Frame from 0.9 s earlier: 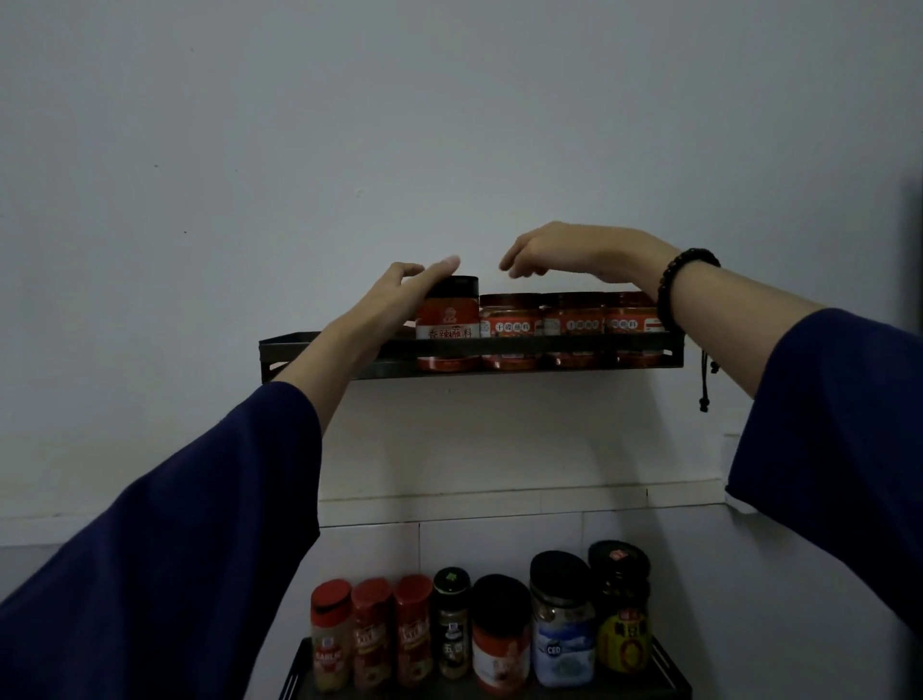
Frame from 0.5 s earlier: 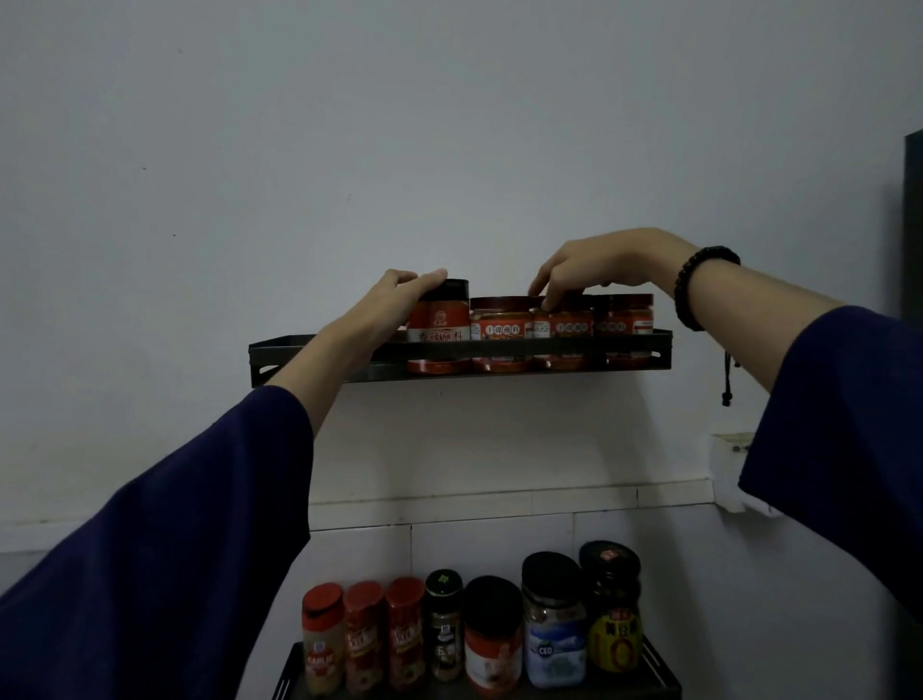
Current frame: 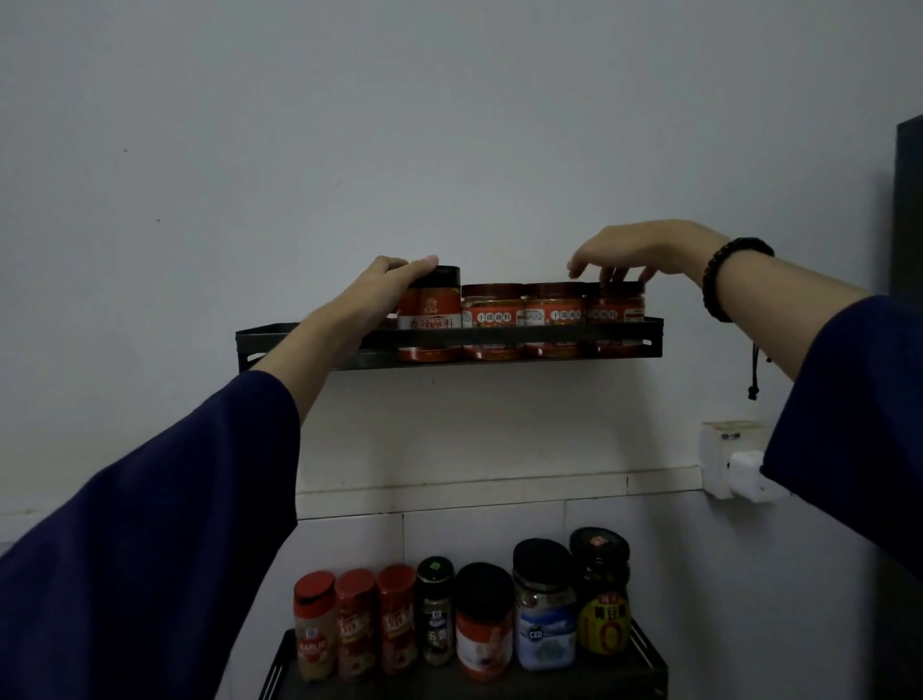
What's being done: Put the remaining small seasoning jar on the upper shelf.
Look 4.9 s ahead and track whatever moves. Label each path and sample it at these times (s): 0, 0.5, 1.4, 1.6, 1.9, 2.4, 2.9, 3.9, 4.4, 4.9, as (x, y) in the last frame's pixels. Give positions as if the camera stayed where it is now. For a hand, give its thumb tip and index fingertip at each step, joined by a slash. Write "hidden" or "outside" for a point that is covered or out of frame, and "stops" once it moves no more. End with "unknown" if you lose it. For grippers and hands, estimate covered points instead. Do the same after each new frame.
left hand: (437, 254)/(419, 271) (436, 255)/(417, 270) (437, 252)/(423, 274) (435, 255)/(419, 273) (435, 254)/(421, 273) (438, 254)/(423, 276) (441, 255)/(425, 276) outside outside outside/(279, 626)
right hand: (567, 267)/(572, 273) (601, 280)/(586, 268) (615, 296)/(578, 283) (604, 278)/(572, 264) (534, 293)/(527, 280) (489, 270)/(485, 258) (470, 300)/(469, 290) unknown

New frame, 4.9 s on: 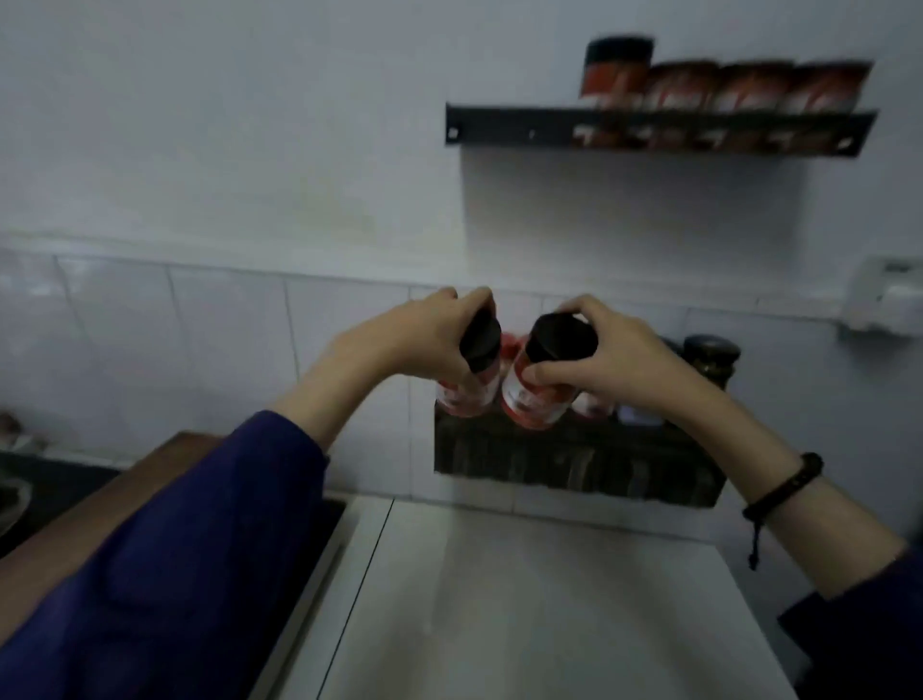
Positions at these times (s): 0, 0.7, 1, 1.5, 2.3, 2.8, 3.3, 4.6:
large orange seasoning jar with black lid: (472, 368) (479, 16) (484, 75) (487, 99) (487, 99) (487, 99) (482, 91) (482, 91)
large orange seasoning jar with black lid: (545, 372) outside (550, 62) (547, 93) (546, 93) (546, 94) (554, 91) (554, 91)
left hand: (483, 390)/(485, 318) (468, 29)/outside (505, 68)/outside (513, 43)/(496, 44) (501, 30)/(490, 44) (499, 33)/(488, 43) (555, 45)/(569, 7) (620, 323)/(629, 305)
right hand: (521, 369)/(544, 316) outside (524, 26)/(551, 0) (518, 45)/(537, 57) (525, 46)/(537, 53) (534, 40)/(536, 46) (642, 38)/(618, 27) (670, 380)/(672, 362)

